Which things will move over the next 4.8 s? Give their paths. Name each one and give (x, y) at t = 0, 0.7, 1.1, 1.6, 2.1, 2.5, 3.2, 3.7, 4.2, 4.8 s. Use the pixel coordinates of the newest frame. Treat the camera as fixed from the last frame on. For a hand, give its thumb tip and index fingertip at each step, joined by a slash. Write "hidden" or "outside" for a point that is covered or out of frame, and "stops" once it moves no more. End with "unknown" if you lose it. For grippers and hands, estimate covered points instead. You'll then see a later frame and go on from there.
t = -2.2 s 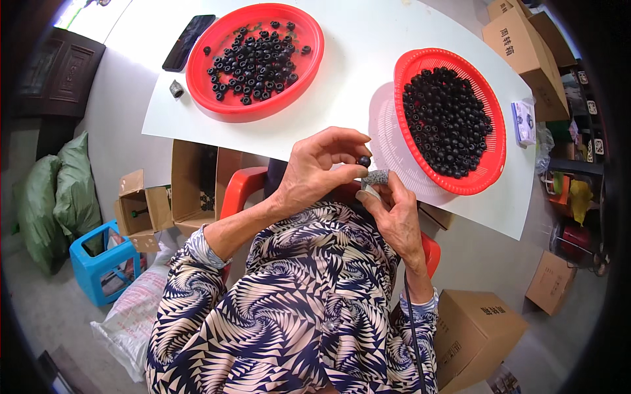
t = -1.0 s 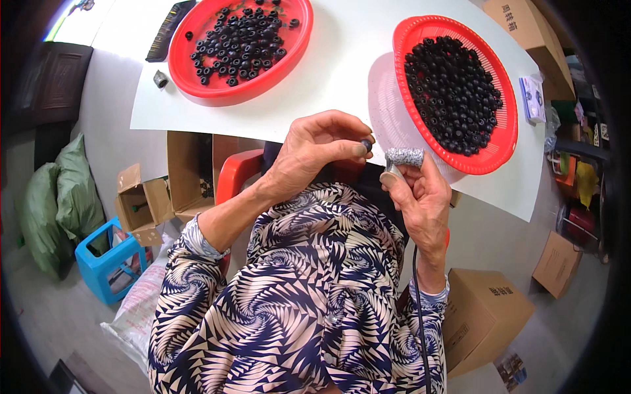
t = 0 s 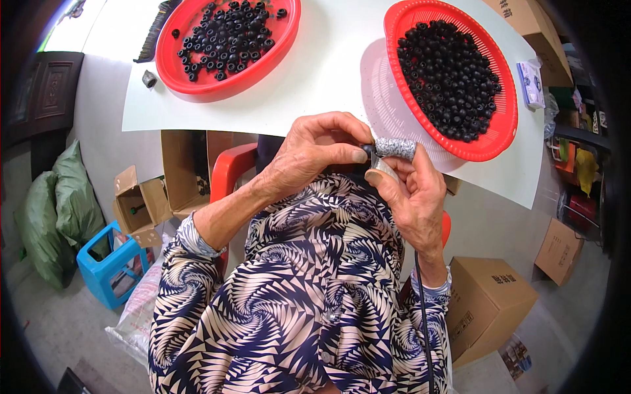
left hand: (358, 159)/(364, 144) (360, 158)/(366, 143) (359, 158)/(365, 145) (359, 155)/(364, 142) (358, 157)/(365, 142) (359, 157)/(364, 144) (359, 154)/(368, 142) (358, 150)/(366, 144) stops
right hand: (369, 173)/(389, 164) (370, 172)/(387, 163) (370, 172)/(388, 163) (369, 171)/(388, 164) (368, 171)/(388, 164) (368, 170)/(387, 164) (378, 164)/(389, 153) (379, 165)/(393, 161) (375, 168)/(391, 161) (370, 173)/(386, 161)

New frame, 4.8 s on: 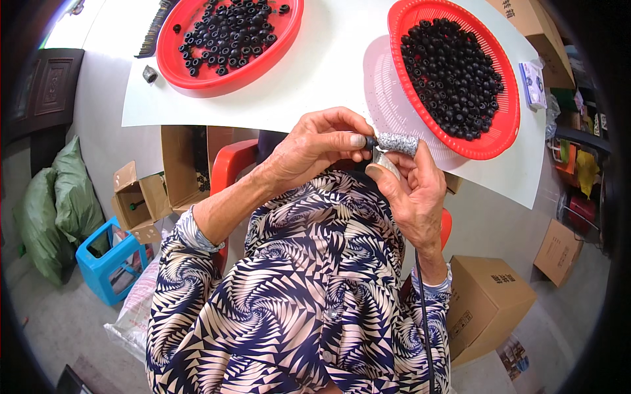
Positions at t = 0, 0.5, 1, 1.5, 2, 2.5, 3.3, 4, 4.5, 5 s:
small metal trimming blade: (381, 158) (379, 158) (379, 160) (405, 148) (402, 149) (399, 153) (396, 152) (381, 168) (375, 168) (372, 167)
small black ring: (370, 143) (369, 144) (368, 147) (373, 145) (365, 144) (367, 139) (301, 51) hidden hidden hidden
left hand: (360, 141)/(372, 132) (358, 142)/(370, 134) (357, 143)/(368, 137) (362, 143)/(376, 136) (358, 141)/(370, 139) (361, 139)/(371, 135) (298, 54)/(298, 49) (424, 72)/(430, 68) (407, 78)/(409, 81) (405, 79)/(413, 82)
right hand: (372, 169)/(388, 157) (370, 169)/(386, 153) (371, 169)/(384, 153) (400, 159)/(413, 138) (396, 156)/(406, 143) (393, 160)/(402, 146) (390, 162)/(401, 153) (370, 180)/(379, 159) (362, 179)/(379, 159) (360, 180)/(377, 157)

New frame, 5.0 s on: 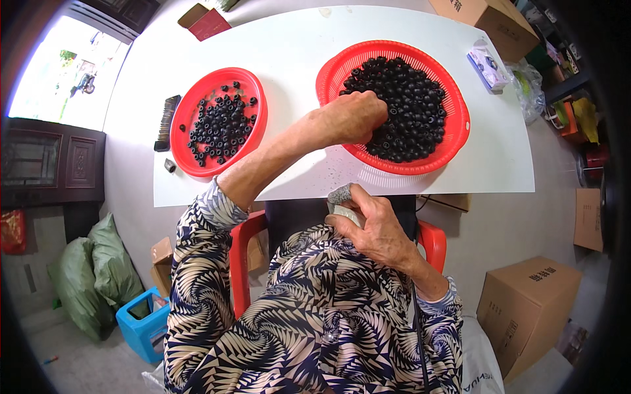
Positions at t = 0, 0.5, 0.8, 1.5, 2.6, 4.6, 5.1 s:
small black ring: hidden hidden hidden (329, 157) (321, 180) (336, 197) (333, 197)
left hand: (360, 127)/(368, 127) (378, 123)/(382, 114) (376, 131)/(380, 125) (322, 165)/(328, 151) (319, 190)/(323, 176) (329, 202)/(334, 187) (328, 203)/(331, 190)
right hand: (332, 223)/(344, 201) (332, 223)/(346, 204) (334, 220)/(346, 203) (339, 214)/(346, 198) (340, 209)/(349, 198) (337, 215)/(352, 195) (335, 214)/(349, 196)

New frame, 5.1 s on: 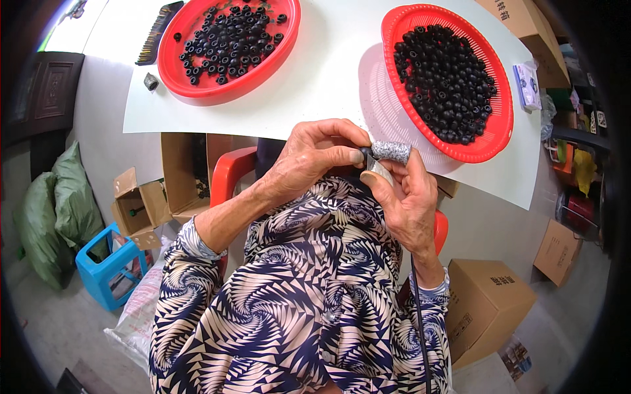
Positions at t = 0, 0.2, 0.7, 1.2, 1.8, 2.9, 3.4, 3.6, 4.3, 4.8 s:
small metal trimming blade: (373, 164) (373, 164) (392, 159) (387, 157) (387, 156) (378, 168) (373, 168) (372, 169) (373, 163) (372, 162)
small black ring: (365, 155) (364, 154) (368, 150) (362, 151) (360, 142) hidden hidden hidden hidden hidden
left hand: (357, 160)/(364, 146) (357, 160)/(363, 148) (360, 153)/(370, 144) (357, 148)/(366, 149) (354, 142)/(362, 136) (410, 74)/(414, 71) (409, 84)/(411, 88) (405, 77)/(408, 79) (339, 129)/(356, 116) (340, 131)/(350, 122)
right hand: (365, 176)/(382, 159) (363, 176)/(381, 159) (390, 164)/(398, 158) (382, 165)/(397, 167) (382, 163)/(391, 158) (365, 180)/(381, 164) (360, 179)/(376, 162) (361, 180)/(376, 162) (365, 172)/(378, 163) (364, 169)/(381, 166)

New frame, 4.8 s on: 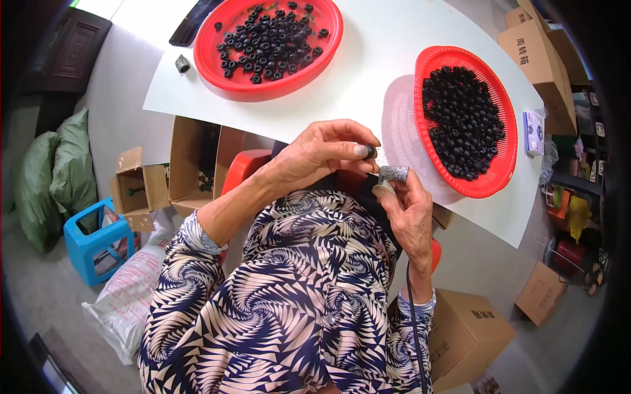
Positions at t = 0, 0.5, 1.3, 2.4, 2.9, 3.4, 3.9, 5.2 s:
small black ring: (370, 152) (367, 152) (374, 169) (376, 176) (374, 175) (378, 174) (372, 164) (373, 163)
left hand: (362, 149)/(372, 143) (362, 154)/(370, 148) (368, 171)/(376, 161) (368, 176)/(376, 167) (367, 175)/(375, 167) (370, 174)/(378, 167) (368, 165)/(376, 158) (365, 161)/(372, 157)
right hand: (375, 188)/(390, 188) (379, 187)/(389, 184) (375, 195)/(393, 191) (375, 195)/(390, 187) (373, 195)/(388, 183) (384, 190)/(391, 181) (389, 187)/(401, 187) (381, 189)/(391, 183)

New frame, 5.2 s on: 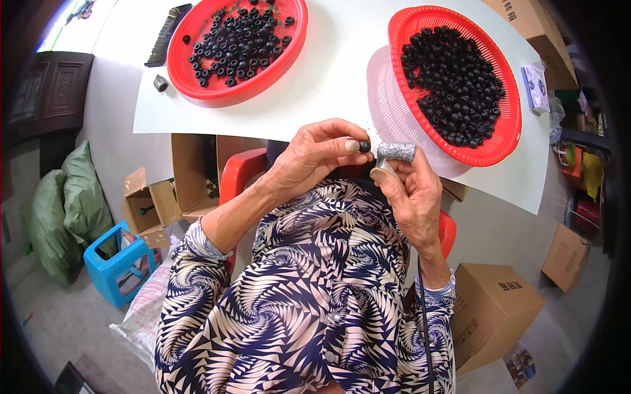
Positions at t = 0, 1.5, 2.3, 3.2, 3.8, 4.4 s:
left hand: (354, 145)/(362, 140) (361, 162)/(360, 149) (361, 164)/(357, 154) (357, 143)/(369, 140) (358, 147)/(368, 127) (359, 154)/(369, 147)
right hand: (376, 172)/(387, 164) (368, 175)/(388, 169) (370, 172)/(386, 166) (386, 169)/(395, 164) stops

